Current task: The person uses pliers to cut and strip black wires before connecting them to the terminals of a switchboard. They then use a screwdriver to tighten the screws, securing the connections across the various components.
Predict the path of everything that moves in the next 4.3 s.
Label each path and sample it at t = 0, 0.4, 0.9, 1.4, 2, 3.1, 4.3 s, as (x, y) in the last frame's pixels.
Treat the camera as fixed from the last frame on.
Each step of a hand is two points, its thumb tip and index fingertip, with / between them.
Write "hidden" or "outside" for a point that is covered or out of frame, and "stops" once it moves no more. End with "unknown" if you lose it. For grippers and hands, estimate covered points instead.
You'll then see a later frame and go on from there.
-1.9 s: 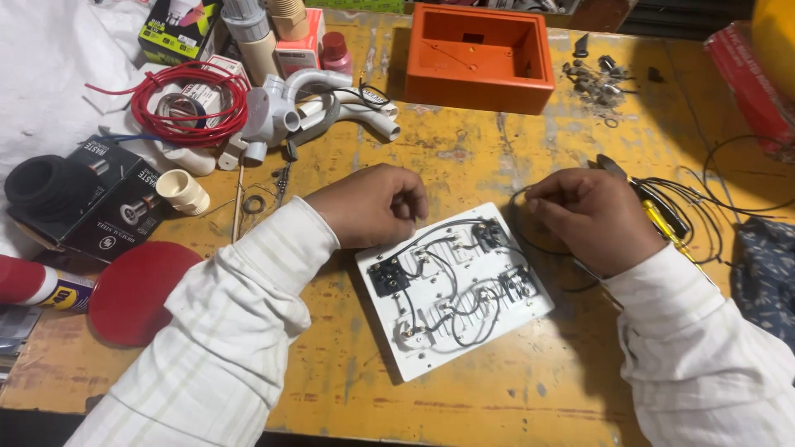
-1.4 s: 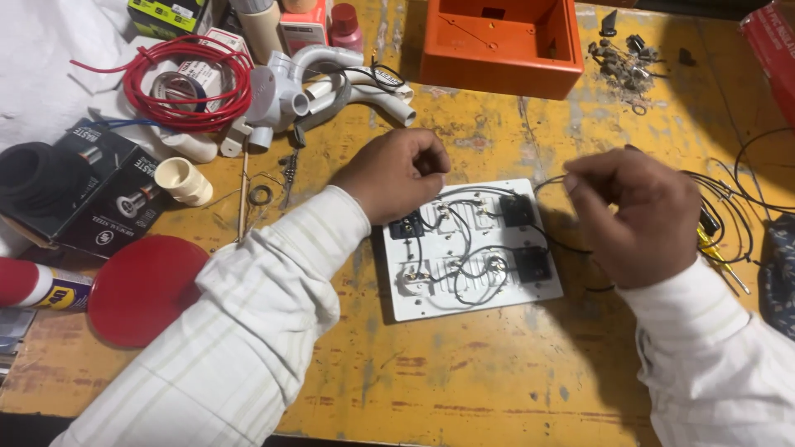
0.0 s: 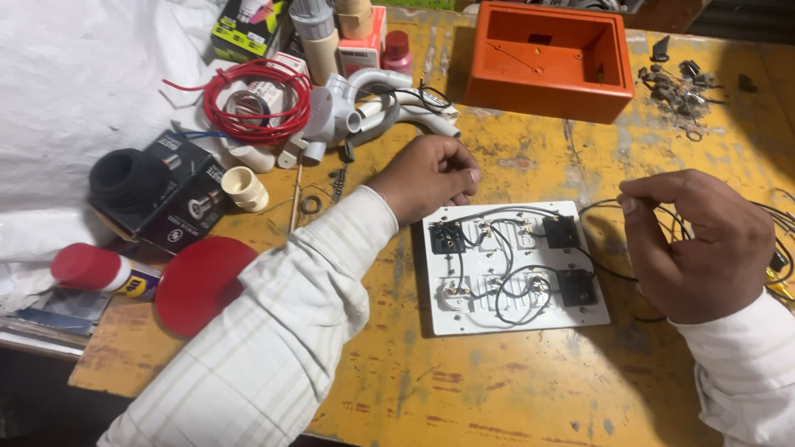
white switchboard with black wiring: (514, 268) (511, 267) (507, 270) (509, 268) (505, 268) (497, 266) (510, 268)
left hand: (478, 176)/(476, 178) (476, 176)/(474, 176) (476, 178)/(472, 177) (477, 196)/(477, 188) (473, 197)/(473, 190) (463, 211)/(474, 201) (493, 239)/(485, 205)
right hand: (638, 199)/(633, 191) (626, 199)/(622, 188) (643, 188)/(641, 185) (596, 222)/(595, 211) (616, 207)/(621, 218) (564, 277)/(543, 266) (613, 209)/(614, 225)

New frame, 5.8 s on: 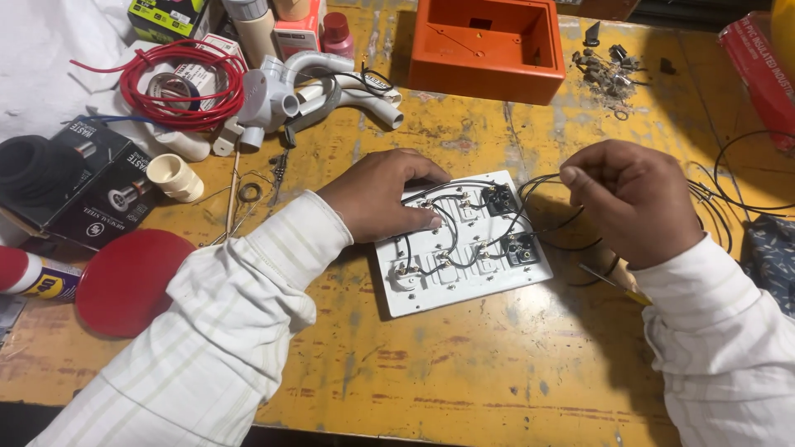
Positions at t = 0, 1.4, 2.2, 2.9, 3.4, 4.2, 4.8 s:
white switchboard with black wiring: (458, 243) (485, 196) stops
left hand: (437, 227)/(441, 187) (436, 161)/(434, 124) (438, 160)/(438, 126) (442, 182)/(451, 130) (446, 183)/(455, 132) (451, 181)/(457, 138) (443, 181)/(452, 135)
right hand: (565, 176)/(566, 174) (592, 157)/(590, 159) (590, 158)/(587, 139) (597, 155)/(593, 146) (598, 153)/(592, 145) (599, 153)/(589, 143) (594, 152)/(585, 141)

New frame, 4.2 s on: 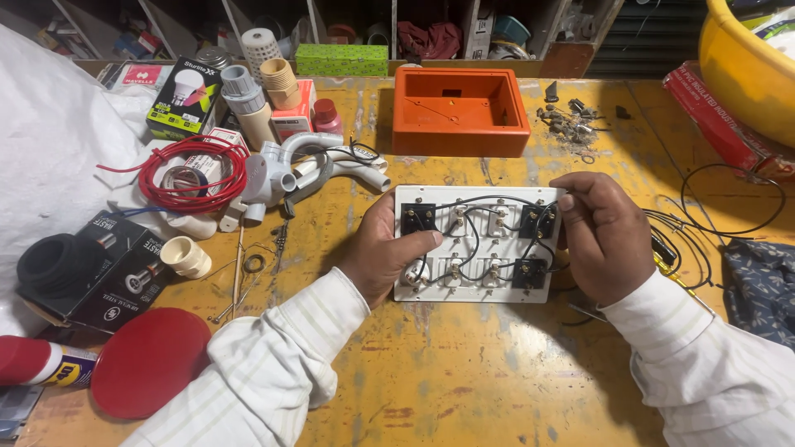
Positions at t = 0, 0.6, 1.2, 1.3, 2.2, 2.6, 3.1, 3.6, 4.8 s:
white switchboard with black wiring: (477, 243) (474, 243) (476, 247) (476, 250) (467, 255) (462, 255) (462, 256) (457, 259) (448, 271)
green-handled screwdriver: (586, 313) (586, 313) (586, 313) (586, 313) (586, 313) (586, 313) (586, 313) (586, 313) (749, 280)
left hand: (438, 237)/(439, 197) (431, 238)/(434, 195) (428, 227)/(431, 193) (420, 214)/(429, 192) (439, 232)/(422, 201) (438, 229)/(419, 199) (440, 228)/(423, 199) (436, 230)/(420, 202) (422, 251)/(411, 222)
right hand: (566, 199)/(557, 190) (562, 198)/(553, 189) (559, 200)/(553, 197) (558, 200)/(552, 197) (626, 163)/(622, 154) (693, 160)/(688, 168) (789, 328)/outside (714, 327)/(715, 314) (788, 276)/outside

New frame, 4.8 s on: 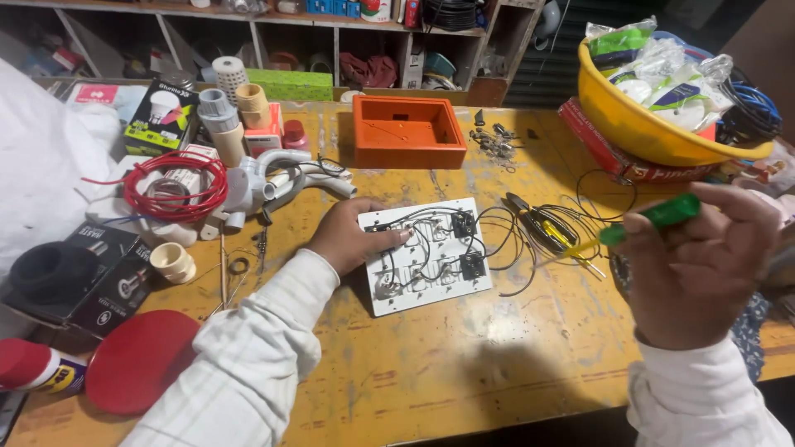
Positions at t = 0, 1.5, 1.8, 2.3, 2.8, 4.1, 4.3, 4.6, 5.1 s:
white switchboard with black wiring: (425, 256) (420, 296) (426, 275) (422, 258) stops
green-handled screwdriver: (619, 232) (620, 248) stops
yellow tester screwdriver: (566, 243) (585, 218) (615, 197) (491, 184) (506, 192) (496, 193) (484, 205) (477, 215) (478, 219)
left hand: (404, 240)/(391, 220) (397, 328)/(421, 253) (415, 320)/(406, 243) (396, 242)/(379, 207) (373, 212)/(376, 207) (475, 367)/(484, 340) (475, 376)/(483, 340) stops
right hand: (634, 223)/(697, 194) (591, 202)/(605, 171) (622, 192)/(658, 163) (495, 169)/(518, 152) (511, 185)/(536, 167) (501, 198)/(518, 173) (493, 209)/(512, 177) (483, 222)/(502, 192) (483, 226)/(498, 196)

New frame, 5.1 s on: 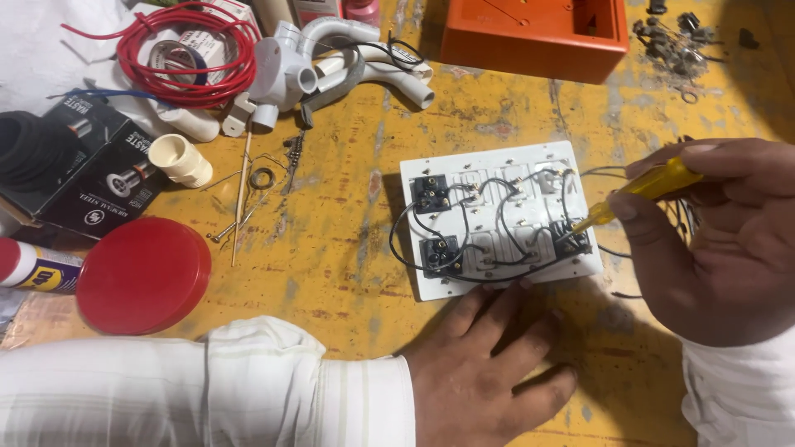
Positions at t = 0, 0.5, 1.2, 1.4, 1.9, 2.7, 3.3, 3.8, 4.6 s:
yellow tester screwdriver: (634, 196) (622, 217) (604, 230) (599, 233) (599, 231) (595, 237) (595, 237) (593, 237) (555, 244)
left hand: (530, 435)/(569, 379) (535, 444)/(566, 380) outside/(567, 383) (537, 445)/(565, 384) (541, 431)/(559, 377) (531, 437)/(568, 375) stops
right hand: (631, 207)/(697, 164) (616, 222)/(701, 180) (607, 236)/(669, 203) (601, 243)/(664, 208) (589, 251)/(663, 208) (610, 254)/(632, 231) (604, 243)/(656, 227) (617, 249)/(650, 220) (570, 244)/(632, 226)

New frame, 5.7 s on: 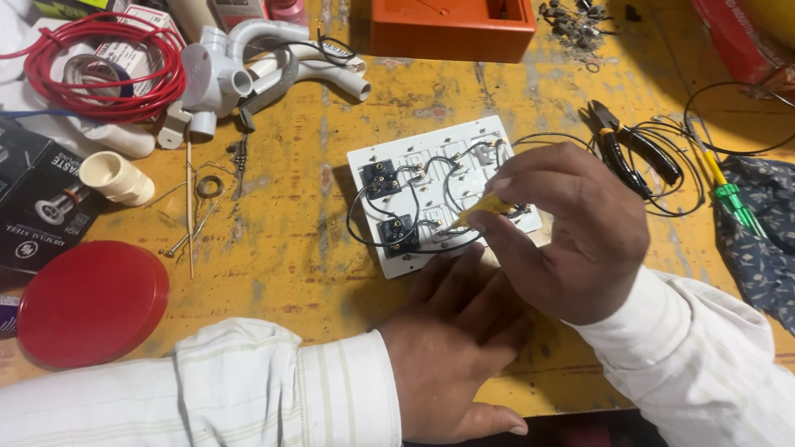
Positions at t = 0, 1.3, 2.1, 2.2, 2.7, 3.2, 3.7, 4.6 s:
green-handled screwdriver: (727, 192) (727, 192) (727, 192) (727, 192) (727, 192) (727, 192) (727, 192) (724, 172)
yellow tester screwdriver: (482, 210) (485, 203) (498, 188) (494, 196) (474, 223) (486, 206) (509, 179) (670, 154)
left hand: (519, 435)/(521, 319) (455, 131)/(431, 125) (438, 143)/(441, 125) stops
right hand: (470, 209)/(505, 183) (486, 211)/(520, 186) (490, 199)/(538, 160) (491, 203)/(535, 170) (492, 225)/(517, 222) (502, 220)/(527, 214) (525, 198)/(567, 170) (722, 196)/(736, 183)

